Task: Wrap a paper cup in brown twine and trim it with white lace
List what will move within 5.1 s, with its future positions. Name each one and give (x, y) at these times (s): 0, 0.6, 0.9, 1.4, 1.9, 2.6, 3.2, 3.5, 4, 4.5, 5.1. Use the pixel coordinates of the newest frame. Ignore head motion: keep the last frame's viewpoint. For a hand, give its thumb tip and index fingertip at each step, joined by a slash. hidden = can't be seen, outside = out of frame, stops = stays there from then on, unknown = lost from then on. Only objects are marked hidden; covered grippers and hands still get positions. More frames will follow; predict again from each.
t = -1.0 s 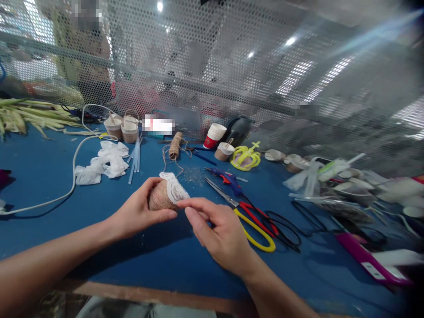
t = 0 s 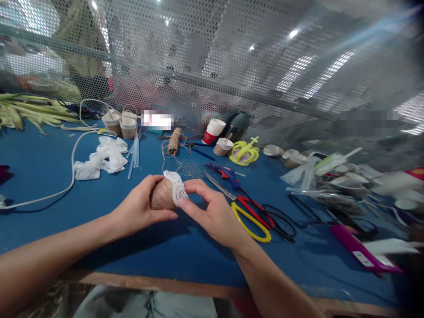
twine-wrapped paper cup: (166, 193) (168, 191) (168, 190) (165, 196) (160, 185) (160, 185) (165, 190) (162, 188) (162, 184) (160, 180) (159, 179)
white lace strip: (177, 186) (177, 198) (178, 208) (177, 208) (176, 187) (175, 186) (177, 204) (174, 204) (171, 201) (164, 197) (165, 197)
blue hot glue gun: (227, 173) (227, 173) (227, 173) (227, 173) (227, 173) (227, 173) (227, 173) (227, 173) (227, 164) (232, 183) (227, 191)
left hand: (178, 213)/(168, 182) (165, 194)/(162, 195) (169, 193)/(161, 179) (176, 194)/(172, 188) (169, 180)/(166, 178) (163, 170)/(172, 182) (179, 206)/(169, 183) (174, 201)/(163, 184) (171, 197)/(163, 176) (168, 187)/(161, 173) (167, 187)/(160, 174)
right hand: (180, 199)/(179, 198) (180, 202)/(180, 205) (183, 200)/(184, 202) (182, 204)/(178, 194) (176, 196)/(179, 203) (188, 190)/(188, 182) (175, 198)/(176, 202) (219, 160)/(217, 163) (225, 170)/(225, 172) (213, 197)/(212, 203) (211, 203)/(228, 219)

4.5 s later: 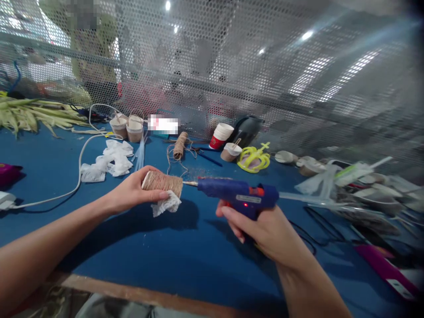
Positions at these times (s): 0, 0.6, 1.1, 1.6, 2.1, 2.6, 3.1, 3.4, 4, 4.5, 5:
blue hot glue gun: (240, 194) (234, 202) (233, 198) (232, 200) (234, 201) (235, 197) (238, 194) (239, 195) (243, 196) (235, 200) (238, 200)
left hand: (171, 194)/(164, 178) (170, 193)/(163, 179) (171, 196)/(164, 179) (171, 192)/(163, 180) (169, 188)/(162, 184) (171, 196)/(163, 179) (172, 201)/(163, 178) (171, 201)/(162, 178) (171, 203)/(161, 177) (172, 200)/(162, 179) (172, 199)/(163, 182)
right hand: (218, 207)/(218, 213) (216, 213)/(235, 233) (216, 209)/(226, 225) (215, 212)/(225, 229) (216, 212)/(227, 232) (217, 209)/(228, 234) (218, 206)/(227, 229) (220, 206)/(229, 229) (223, 206)/(235, 230) (216, 211)/(228, 233) (217, 209)/(227, 231)

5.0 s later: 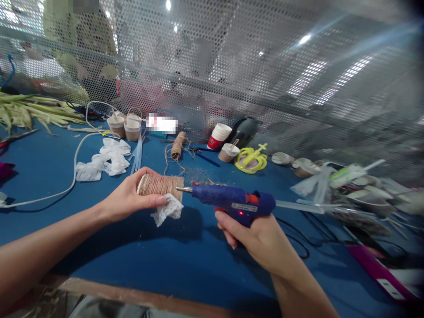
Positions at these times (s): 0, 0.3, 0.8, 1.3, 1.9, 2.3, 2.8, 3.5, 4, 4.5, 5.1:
twine-wrapped paper cup: (161, 187) (160, 186) (162, 194) (163, 193) (161, 190) (163, 194) (162, 192) (155, 178) (158, 182) (174, 185) (169, 192)
white lace strip: (169, 208) (169, 205) (171, 215) (172, 214) (170, 211) (171, 216) (171, 214) (168, 194) (171, 195) (186, 190) (172, 217)
blue hot glue gun: (235, 201) (235, 205) (237, 196) (239, 195) (239, 196) (237, 194) (236, 193) (233, 176) (230, 183) stops
left hand: (169, 199)/(160, 182) (168, 195)/(158, 182) (169, 209)/(159, 183) (167, 210)/(158, 179) (166, 206)/(156, 176) (166, 210)/(158, 178) (166, 209)/(157, 176) (165, 185)/(156, 173) (168, 187)/(157, 179) (166, 205)/(173, 178) (166, 212)/(175, 219)
right hand: (214, 210)/(224, 232) (213, 214)/(227, 237) (217, 205)/(225, 225) (220, 205)/(228, 228) (219, 207)/(226, 226) (216, 206)/(223, 224) (216, 205)/(221, 223) (230, 172)/(227, 177) (181, 202)/(176, 187) (191, 185)/(190, 185) (185, 200)/(183, 200)

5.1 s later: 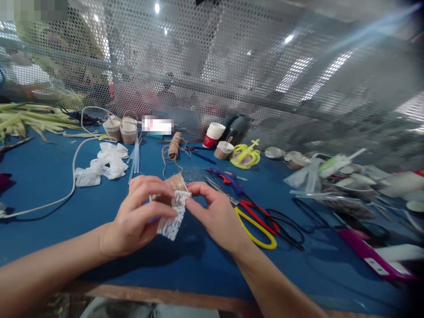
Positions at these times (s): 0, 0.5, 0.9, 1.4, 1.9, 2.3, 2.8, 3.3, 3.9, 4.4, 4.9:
twine-wrapped paper cup: (170, 192) (159, 207) (155, 215) (156, 217) (154, 219) (153, 220) (160, 211) (162, 202) (164, 196) (167, 199) (168, 203)
white lace strip: (174, 215) (164, 194) (162, 195) (164, 199) (165, 203) (166, 206) (174, 196) (172, 188) (172, 189) (177, 196) (180, 197)
left hand: (167, 210)/(177, 216) (158, 184)/(155, 186) (155, 177)/(152, 181) (157, 177)/(153, 181) (161, 180)/(155, 185) (164, 184)/(157, 190) (169, 197)/(174, 191) (174, 198)/(168, 187) (177, 214)/(162, 176) (171, 216)/(171, 179) (173, 222)/(176, 183)
right hand: (185, 198)/(183, 198) (177, 211)/(176, 211) (173, 216)/(173, 217) (173, 220)/(177, 222) (173, 223)/(177, 225) (173, 223)/(174, 227) (179, 213)/(179, 211) (180, 198)/(179, 194) (177, 202)/(179, 195) (190, 187)/(188, 196) (178, 204)/(177, 204)

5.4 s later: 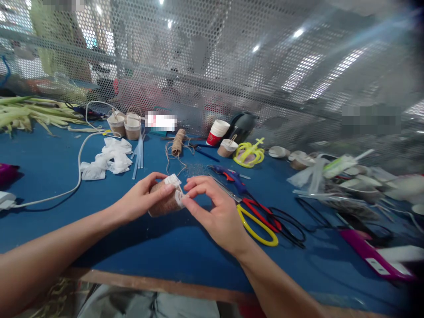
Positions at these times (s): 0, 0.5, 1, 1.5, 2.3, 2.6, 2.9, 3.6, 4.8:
twine-wrapped paper cup: (164, 198) (163, 194) (159, 184) (164, 185) (163, 180) (162, 180) (162, 180) (164, 182) (166, 186)
white lace strip: (176, 188) (185, 203) (175, 188) (182, 191) (171, 197) (170, 196) (170, 195) (173, 200) (179, 206)
blue hot glue gun: (231, 177) (231, 177) (231, 177) (232, 176) (238, 184) (235, 196) (235, 195) (233, 190) (236, 183)
left hand: (175, 183)/(173, 181) (169, 171)/(174, 184) (159, 162)/(172, 179) (172, 188)/(167, 178) (170, 176)/(163, 174) (170, 174)/(162, 174) (169, 175)/(161, 173) (171, 178)/(163, 173) (173, 193)/(165, 173)
right hand: (185, 197)/(188, 202) (196, 191)/(198, 198) (203, 183)/(203, 193) (236, 169)/(238, 177) (217, 194)/(218, 202) (214, 205)/(223, 217) (215, 203)/(226, 218) (213, 198)/(220, 211) (215, 192)/(220, 204)

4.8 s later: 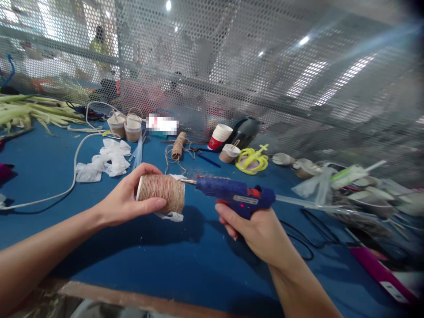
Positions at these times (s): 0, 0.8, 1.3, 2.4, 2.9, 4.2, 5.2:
white lace strip: (174, 216) (168, 207) (170, 207) (176, 226) stops
blue hot glue gun: (237, 193) (234, 205) (235, 204) (241, 195) (241, 196) (246, 194) (233, 195)
left hand: (167, 201)/(161, 179) (165, 182)/(158, 176) (165, 186)/(156, 176) (165, 208)/(161, 181) (166, 206)/(161, 180) (167, 204)/(161, 178) (168, 211)/(166, 181)
right hand: (214, 202)/(219, 215) (212, 215)/(221, 229) (213, 213)/(220, 227) (216, 204)/(221, 217) (217, 205)/(223, 217) (223, 205)/(223, 217) (215, 207)/(213, 220)

